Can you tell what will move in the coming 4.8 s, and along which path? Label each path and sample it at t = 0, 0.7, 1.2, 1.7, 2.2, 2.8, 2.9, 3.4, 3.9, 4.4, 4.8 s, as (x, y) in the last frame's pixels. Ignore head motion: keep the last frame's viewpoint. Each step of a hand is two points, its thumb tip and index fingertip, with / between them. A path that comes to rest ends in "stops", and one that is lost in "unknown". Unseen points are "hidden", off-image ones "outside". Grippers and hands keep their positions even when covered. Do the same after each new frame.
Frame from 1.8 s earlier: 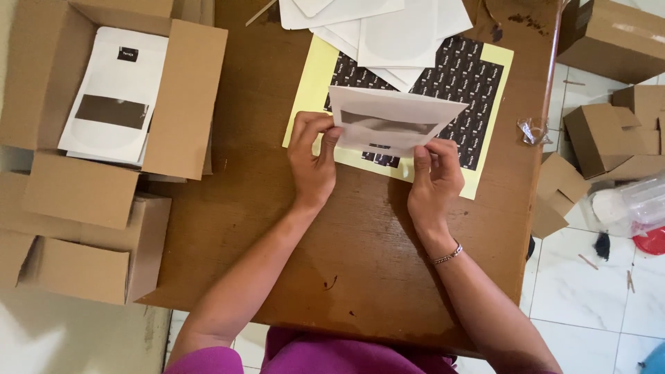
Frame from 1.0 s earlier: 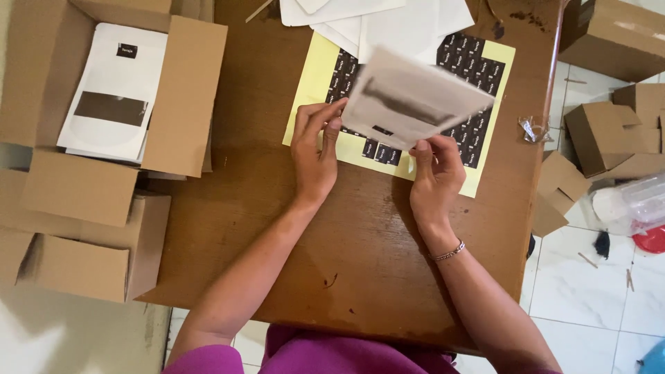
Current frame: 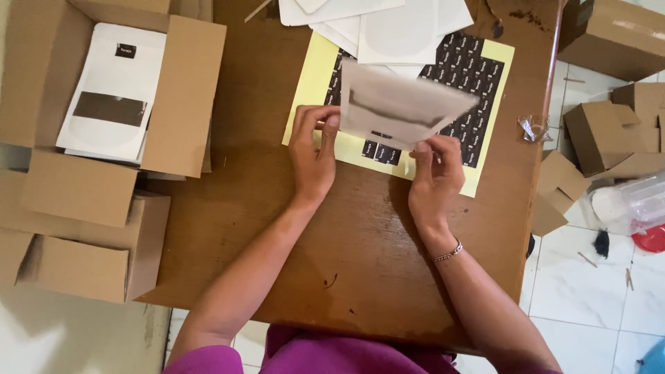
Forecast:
white pouch with window and black label: (400, 106) (389, 108) (376, 123) (377, 103) (375, 107) (354, 117) (360, 95) (389, 89) (395, 81) (393, 89) (381, 85)
left hand: (336, 115)/(342, 110) (331, 114)/(336, 116) (293, 113)/(311, 104) (288, 111)/(309, 105) (335, 132)/(342, 109) (305, 104)/(305, 95) (303, 99)/(296, 90) (374, 157)/(361, 116) (390, 165)/(392, 133) (352, 120)/(347, 112) (345, 115)/(344, 112)
right hand: (419, 143)/(415, 136) (405, 145)/(406, 138) (407, 144)/(404, 139) (409, 142)/(404, 138) (419, 141)/(410, 135) (424, 145)/(425, 120) (405, 147)/(416, 121) (399, 145)/(411, 118) (395, 151)/(431, 110) (424, 139)/(429, 125) (419, 137)/(424, 122)

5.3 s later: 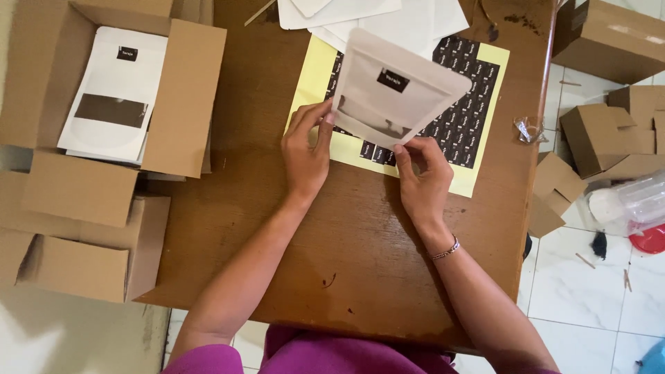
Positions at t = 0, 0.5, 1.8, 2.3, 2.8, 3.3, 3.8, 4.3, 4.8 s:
white pouch with window and black label: (389, 93) (384, 100) (384, 81) (383, 109) (385, 118) (381, 108) (386, 120) (392, 105) (407, 89)
left hand: (330, 114)/(337, 100) (312, 113)/(313, 90) (337, 124)/(349, 136) (375, 156)/(375, 146) (370, 147)/(367, 156) (335, 122)/(341, 123) (300, 114)/(306, 94) (301, 114)/(312, 98) (343, 122)/(348, 116)
right hand: (399, 147)/(402, 140) (394, 148)/(396, 143) (403, 147)/(402, 135) (381, 160)/(406, 135) (401, 150)/(400, 151) (403, 148)/(400, 140) (407, 146)/(404, 141) stops

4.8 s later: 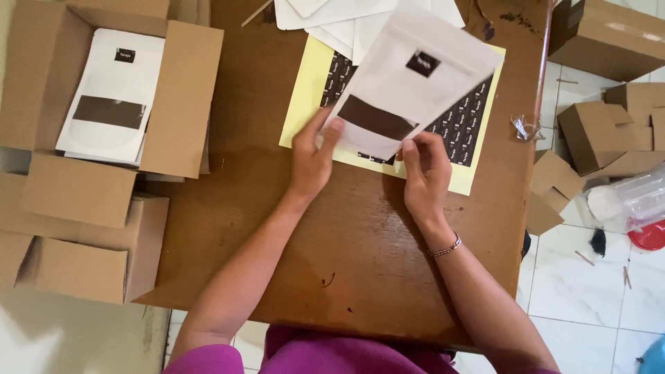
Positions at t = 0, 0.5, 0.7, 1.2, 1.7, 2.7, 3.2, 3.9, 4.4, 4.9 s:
white pouch with window and black label: (403, 85) (387, 112) (403, 104) (383, 101) (380, 93) (400, 79) (419, 57) (423, 55) (387, 104) (390, 115)
left hand: (339, 119)/(345, 113) (325, 121)/(306, 95) (344, 126)/(334, 107) (332, 115)/(318, 110) (335, 112)/(323, 102) (364, 138)/(359, 130) (363, 132)/(358, 110) (334, 122)/(339, 103) (369, 159)/(374, 140) (363, 143)/(365, 161)
right hand: (407, 143)/(404, 136) (413, 142)/(410, 136) (417, 143)/(418, 134) (420, 136)/(473, 105) (428, 143)/(472, 108) (424, 139)/(438, 114) (445, 131)/(457, 108) (423, 136)/(426, 119) (391, 157)/(401, 143) (389, 159)/(398, 162)

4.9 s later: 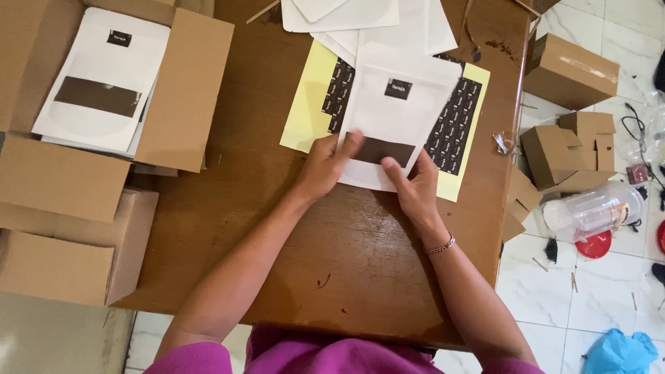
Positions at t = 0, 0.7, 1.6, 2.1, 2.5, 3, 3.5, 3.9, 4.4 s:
white pouch with window and black label: (390, 118) (389, 118) (397, 128) (385, 109) (385, 109) (395, 124) (393, 127) (367, 104) (382, 102)
left hand: (365, 142)/(364, 160) (379, 160)/(374, 154) (372, 156)/(370, 170) (359, 138)/(360, 155) (361, 140)/(362, 150) (368, 149)/(367, 161) (377, 162)/(369, 163) (345, 132)/(351, 148) (346, 134)/(353, 156)
right hand: (386, 159)/(392, 163) (391, 154)/(392, 166) (376, 156)/(396, 152) (373, 164)/(388, 162) (383, 157)/(388, 166) (390, 154)/(396, 166) (389, 155)/(395, 167) (392, 154)/(388, 162) (400, 151)/(391, 153)

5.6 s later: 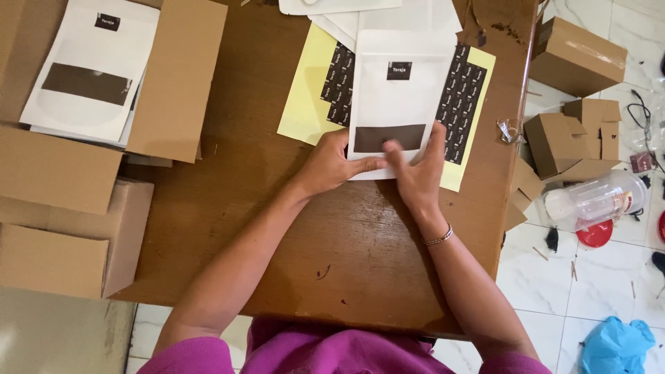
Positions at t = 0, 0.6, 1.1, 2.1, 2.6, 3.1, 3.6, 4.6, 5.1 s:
white pouch with window and black label: (396, 105) (400, 112) (385, 98) (381, 106) (382, 105) (394, 104) (400, 95) (393, 101) (394, 101)
left hand: (381, 169)/(383, 147) (382, 173)/(381, 154) (347, 122)/(356, 142) (355, 122)/(354, 143) (355, 125)/(357, 140) (358, 124)/(365, 132) (370, 135)/(371, 126) (376, 152)/(376, 141) (372, 145)/(373, 143)
right hand: (387, 140)/(414, 123) (405, 135)/(415, 132) (393, 142)/(400, 135) (367, 157)/(386, 142) (380, 145)/(388, 144) (384, 145)/(393, 152) (372, 152)/(386, 155) (374, 149)/(385, 156) (390, 143)/(391, 160)

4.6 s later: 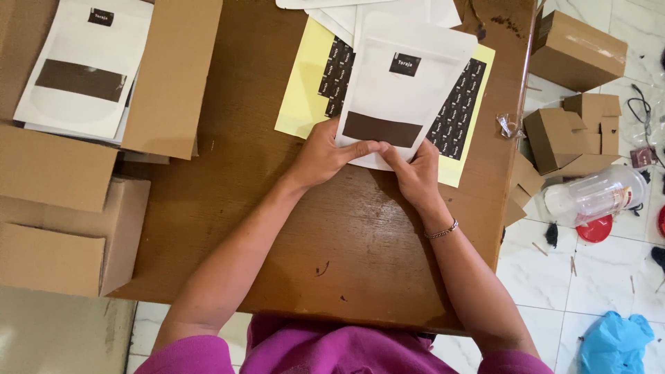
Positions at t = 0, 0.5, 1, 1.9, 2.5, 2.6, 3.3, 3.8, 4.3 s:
white pouch with window and black label: (396, 97) (397, 97) (398, 97) (404, 108) (401, 107) (390, 92) (384, 84) (354, 76) (47, 53)
left hand: (378, 149)/(378, 138) (374, 142)/(375, 139) (373, 144)/(373, 139) (379, 147)/(378, 150) (381, 151)/(377, 140) (371, 135)/(368, 134) (341, 109)/(356, 111) (317, 80)/(340, 85) (363, 107)/(366, 109)
right hand: (376, 146)/(387, 153) (392, 140)/(393, 157) (378, 145)/(389, 157) (399, 139)/(404, 150) (417, 134)/(414, 126) (394, 139)/(412, 115) (399, 133)/(394, 139) (363, 153)/(364, 124) (149, 114)/(161, 69)

